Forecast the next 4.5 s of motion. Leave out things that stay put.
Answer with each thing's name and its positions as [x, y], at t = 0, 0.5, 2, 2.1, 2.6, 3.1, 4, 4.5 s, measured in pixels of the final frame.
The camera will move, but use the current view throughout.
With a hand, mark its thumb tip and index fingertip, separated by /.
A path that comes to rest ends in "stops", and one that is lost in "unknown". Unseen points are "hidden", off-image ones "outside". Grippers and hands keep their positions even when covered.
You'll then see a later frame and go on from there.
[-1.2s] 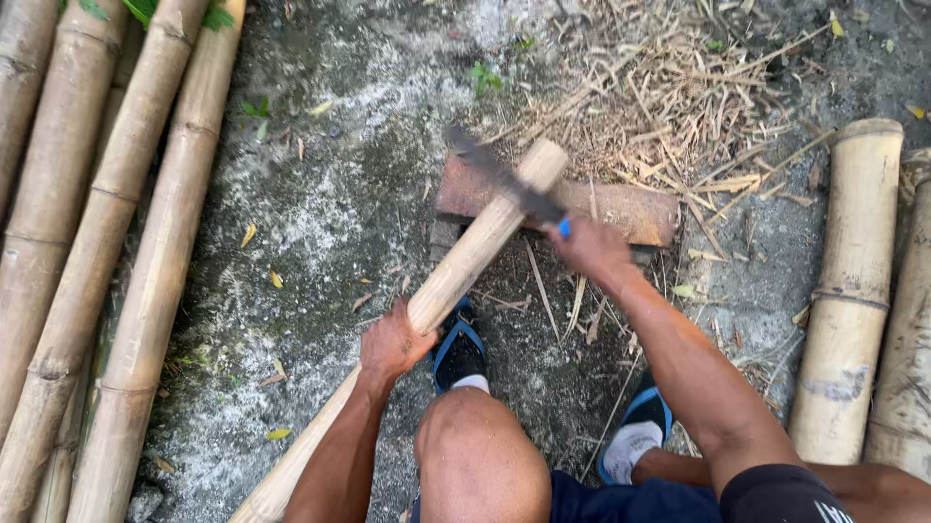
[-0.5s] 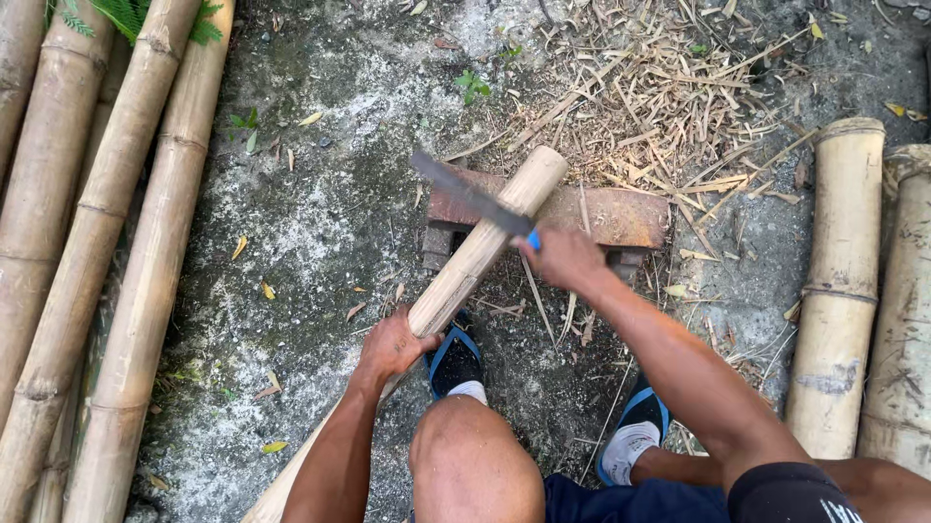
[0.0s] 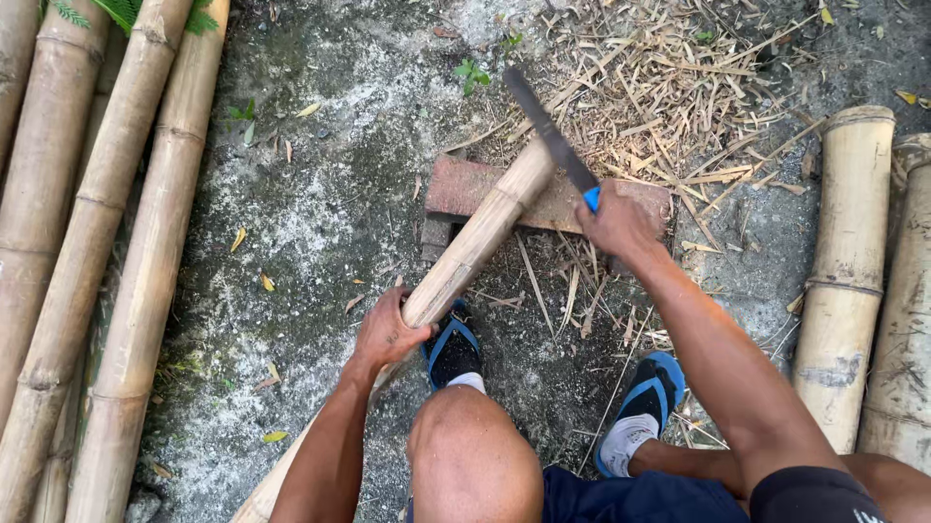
machete with blue handle: [561, 150] [517, 191] [580, 136] [586, 131] [527, 152] [575, 132] [565, 145] [566, 152]
left hand: [435, 335]/[412, 295] [442, 342]/[408, 295] [433, 337]/[405, 311] [433, 335]/[404, 307] [432, 335]/[410, 305] [432, 331]/[413, 293] [434, 342]/[404, 314] [436, 341]/[403, 316]
right hand: [577, 204]/[603, 200] [538, 241]/[567, 234] [586, 181]/[589, 212] [588, 175]/[608, 189] [541, 208]/[560, 204] [587, 181]/[602, 201] [570, 190]/[593, 211] [580, 197]/[588, 211]

